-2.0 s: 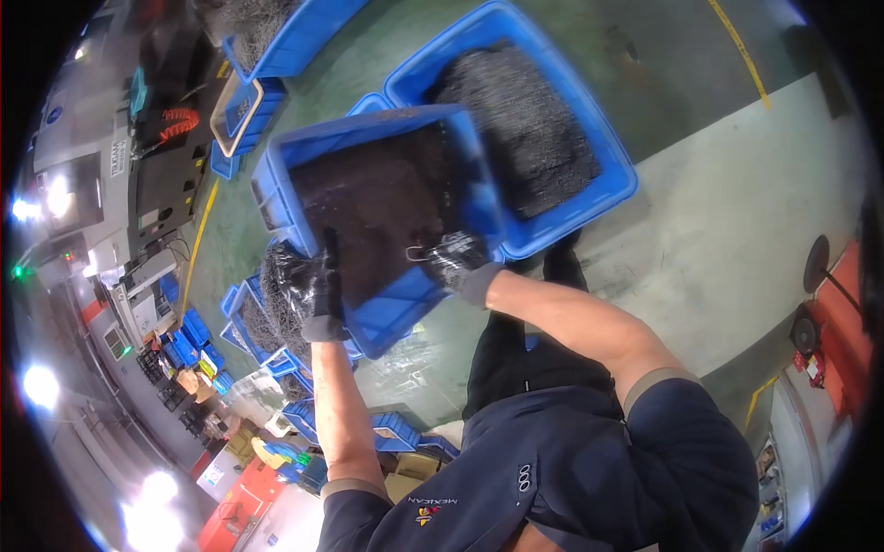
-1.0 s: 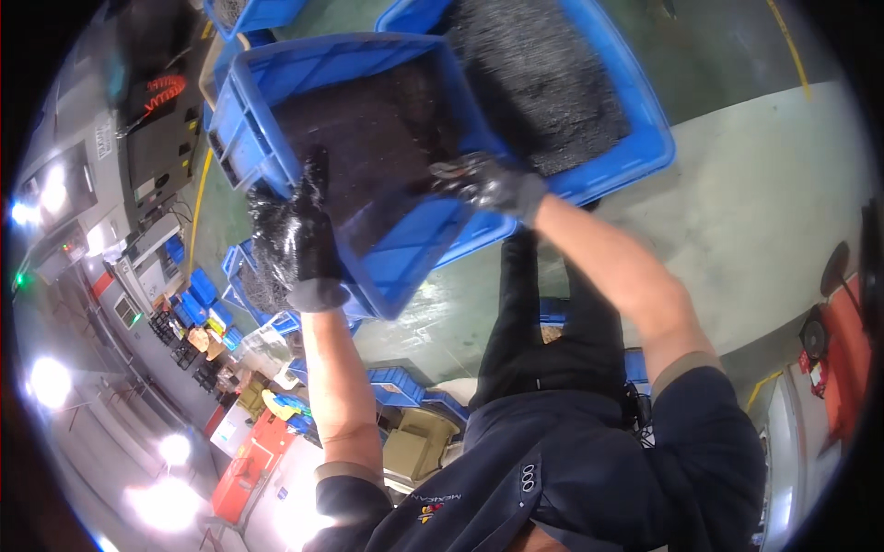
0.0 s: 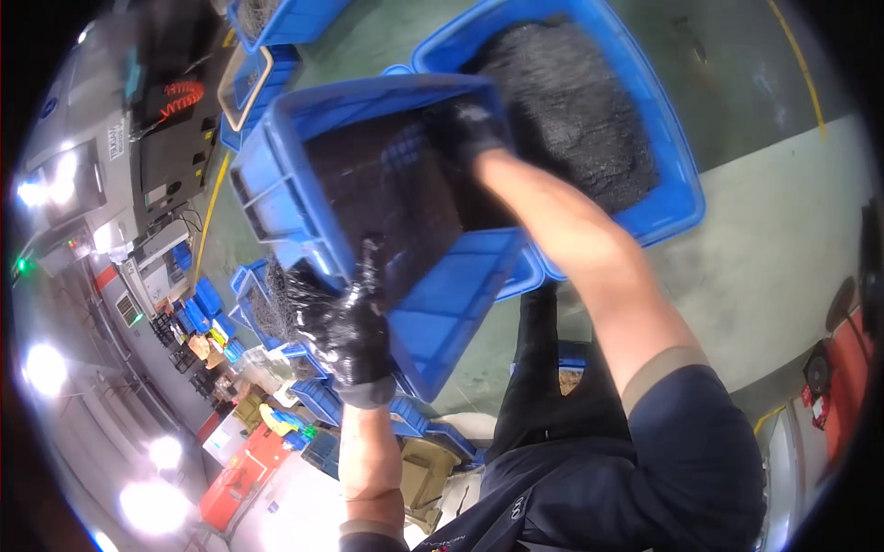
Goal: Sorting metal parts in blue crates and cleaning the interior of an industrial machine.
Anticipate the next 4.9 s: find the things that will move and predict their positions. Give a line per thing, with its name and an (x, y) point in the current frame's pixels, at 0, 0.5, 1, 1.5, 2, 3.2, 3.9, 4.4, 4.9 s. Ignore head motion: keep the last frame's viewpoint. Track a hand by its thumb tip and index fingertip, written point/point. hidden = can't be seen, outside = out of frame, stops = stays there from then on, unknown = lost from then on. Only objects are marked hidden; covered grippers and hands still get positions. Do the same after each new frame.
blue ribbed plastic crate: (380, 221) (374, 218) (390, 216) (384, 219) (370, 224) (397, 202) (405, 198) (402, 201) (413, 198)
metal scraper with dark red handle: hidden hidden hidden hidden hidden (492, 164) (482, 177) (474, 187) (479, 192)
left hand: (358, 259)/(326, 269) (374, 247)/(349, 265) (372, 244)/(344, 255) (409, 230)/(362, 237) (412, 247)/(375, 255) (444, 215)/(395, 225) (460, 210)/(399, 213) (459, 199)/(400, 227) (454, 207)/(398, 213)
right hand: (412, 130)/(409, 120) (414, 164)/(416, 163) (392, 132)/(393, 125) (447, 122)/(451, 103) (465, 151)/(453, 106) (492, 164)/(496, 165) (472, 177)/(481, 181) (472, 207)/(472, 196) (483, 199)/(481, 171)

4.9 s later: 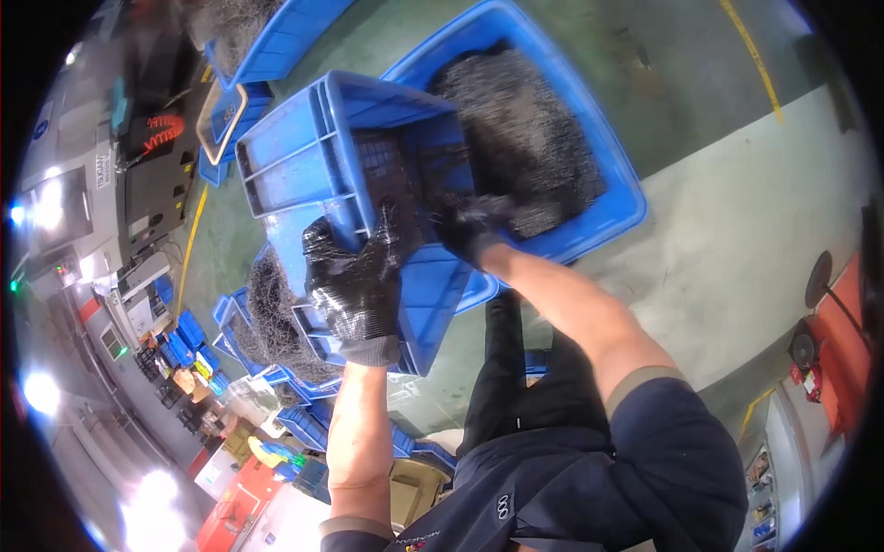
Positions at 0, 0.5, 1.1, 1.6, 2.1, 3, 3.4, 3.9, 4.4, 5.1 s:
blue ribbed plastic crate: (359, 214) (351, 216) (353, 223) (352, 224) (345, 215) (346, 197) (355, 196) (352, 207) (335, 215) (346, 215)
metal scraper with dark red handle: (435, 210) (416, 230) (407, 244) (427, 192) (434, 157) (437, 156) (438, 155) (378, 140) (395, 180) (418, 235)
left hand: (388, 219)/(349, 225) (384, 220)/(344, 225) (371, 226)/(334, 242) (366, 229)/(321, 242) (387, 218)/(358, 242) (398, 216)/(363, 236) (391, 209)/(359, 235) (390, 227)/(358, 240) (378, 229)/(351, 240) (381, 223)/(337, 236)
right hand: (438, 216)/(436, 192) (428, 231)/(427, 221) (420, 248)/(418, 243) (430, 190)/(427, 176) (444, 171)/(441, 157) (449, 138)/(461, 128) (447, 167)/(444, 155) (399, 153)/(395, 149) (414, 244)/(407, 242) (426, 244)/(429, 233)

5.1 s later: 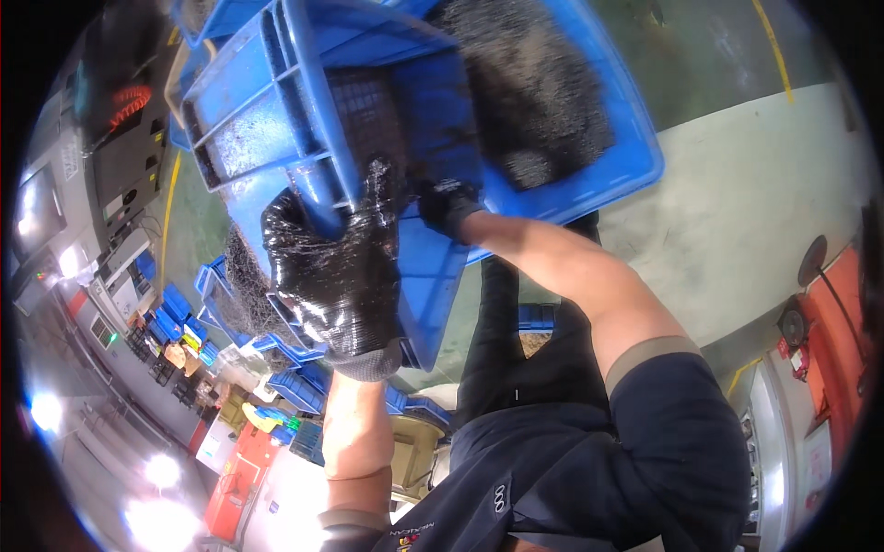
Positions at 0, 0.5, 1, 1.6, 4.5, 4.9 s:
blue ribbed plastic crate: (336, 166) (325, 173) (344, 169) (331, 180) (310, 175) (309, 177)
metal scraper with dark red handle: (413, 186) (438, 147) (480, 178) (401, 207) (404, 112) hidden
left hand: (387, 176)/(324, 194) (369, 184)/(320, 206) (384, 178)/(328, 196) (338, 203)/(297, 224) (348, 194)/(309, 222) (353, 197)/(311, 214)
right hand: (423, 197)/(425, 184) (455, 166)/(444, 150) (484, 192)/(484, 173) (443, 199)/(427, 195) (412, 143)/(406, 140) (453, 105)/(441, 88)

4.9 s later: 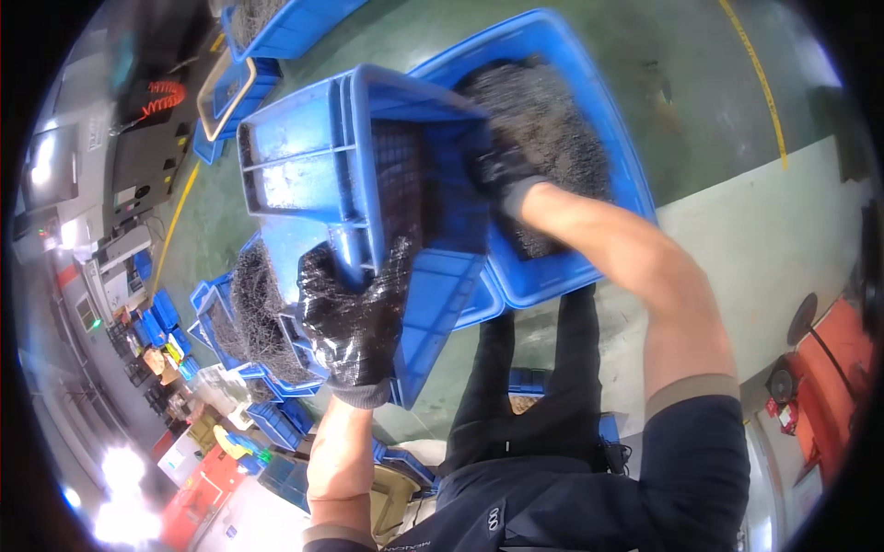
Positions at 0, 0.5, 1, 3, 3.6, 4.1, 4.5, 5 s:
blue ribbed plastic crate: (367, 224) (363, 222) (388, 210) (362, 236) (381, 221) (394, 200) (372, 209) (380, 196)
metal scraper with dark red handle: hidden hidden hidden (327, 223) (436, 143) hidden hidden hidden
left hand: (407, 248)/(363, 257) (398, 252)/(355, 263) (420, 238)/(365, 244) (335, 277)/(294, 266) (374, 252)/(334, 248) (397, 249)/(375, 224) (402, 244)/(361, 243) (419, 232)/(382, 246)
right hand: (476, 171)/(466, 153) (420, 209)/(415, 198) (443, 225)/(435, 228) (389, 191)/(358, 186) (427, 148)/(431, 147) (397, 133)/(400, 135) (438, 144)/(448, 125) (472, 159)/(465, 138)

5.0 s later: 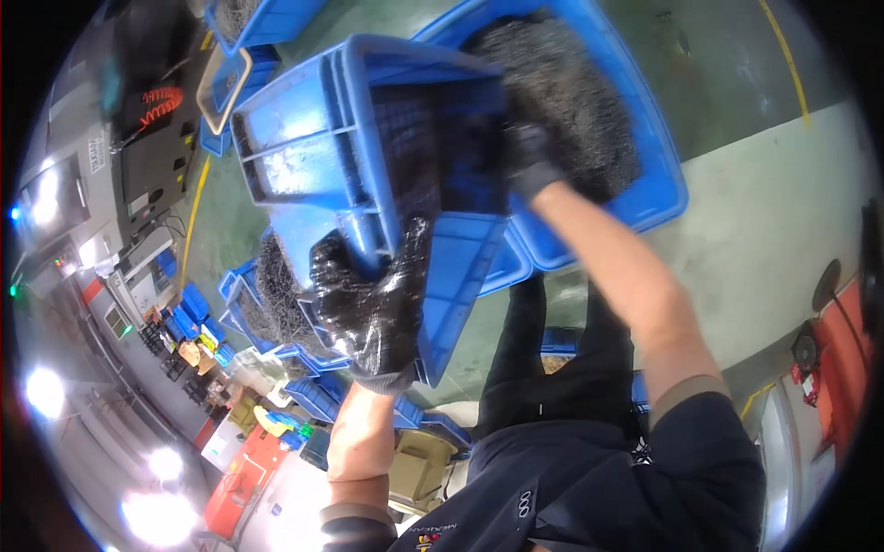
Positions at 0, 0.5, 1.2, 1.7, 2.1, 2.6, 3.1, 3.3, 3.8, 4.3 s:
blue ribbed plastic crate: (373, 196) (366, 206) (358, 214) (378, 199) (378, 202) (396, 214) (412, 206) (399, 201) (545, 268) (554, 329)
metal scraper with dark red handle: hidden (463, 147) (441, 205) (460, 190) (481, 216) (531, 233) (618, 175) (619, 164) hidden hidden
left hand: (418, 229)/(383, 246) (408, 238)/(359, 248) (413, 227)/(371, 242) (429, 221)/(378, 236) (413, 227)/(373, 235) (394, 224)/(358, 236) (366, 287)/(336, 228) (334, 267)/(319, 241) (626, 328)/(601, 318) (521, 422)/(518, 394)
right hand: (474, 130)/(464, 109) (482, 145)/(483, 144) (478, 210)/(473, 192) (492, 197)/(481, 190) (511, 228)/(501, 213) (557, 257)/(549, 238) (627, 193)/(624, 187) (625, 186)/(631, 173) (668, 158)/(631, 133) (669, 326)/(650, 289)

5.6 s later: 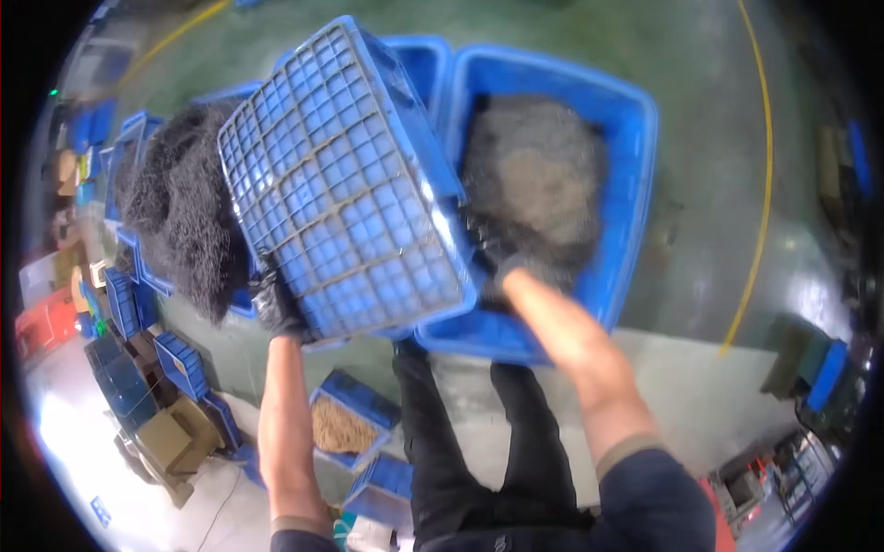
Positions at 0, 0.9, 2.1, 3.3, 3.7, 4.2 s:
blue ribbed plastic crate: (345, 186) (368, 164) (347, 415) (198, 453) (190, 379) (186, 370)
left hand: (258, 267)/(263, 268) (239, 209)/(261, 200) (269, 410)/(275, 380) (232, 499)/(232, 490) (226, 482)/(223, 477) (348, 472)/(348, 469)
right hand: (451, 212)/(446, 220) (454, 237)/(448, 227) (641, 550)/(692, 533) (144, 381)/(149, 365) (149, 328)/(153, 321) (158, 346)/(160, 333)

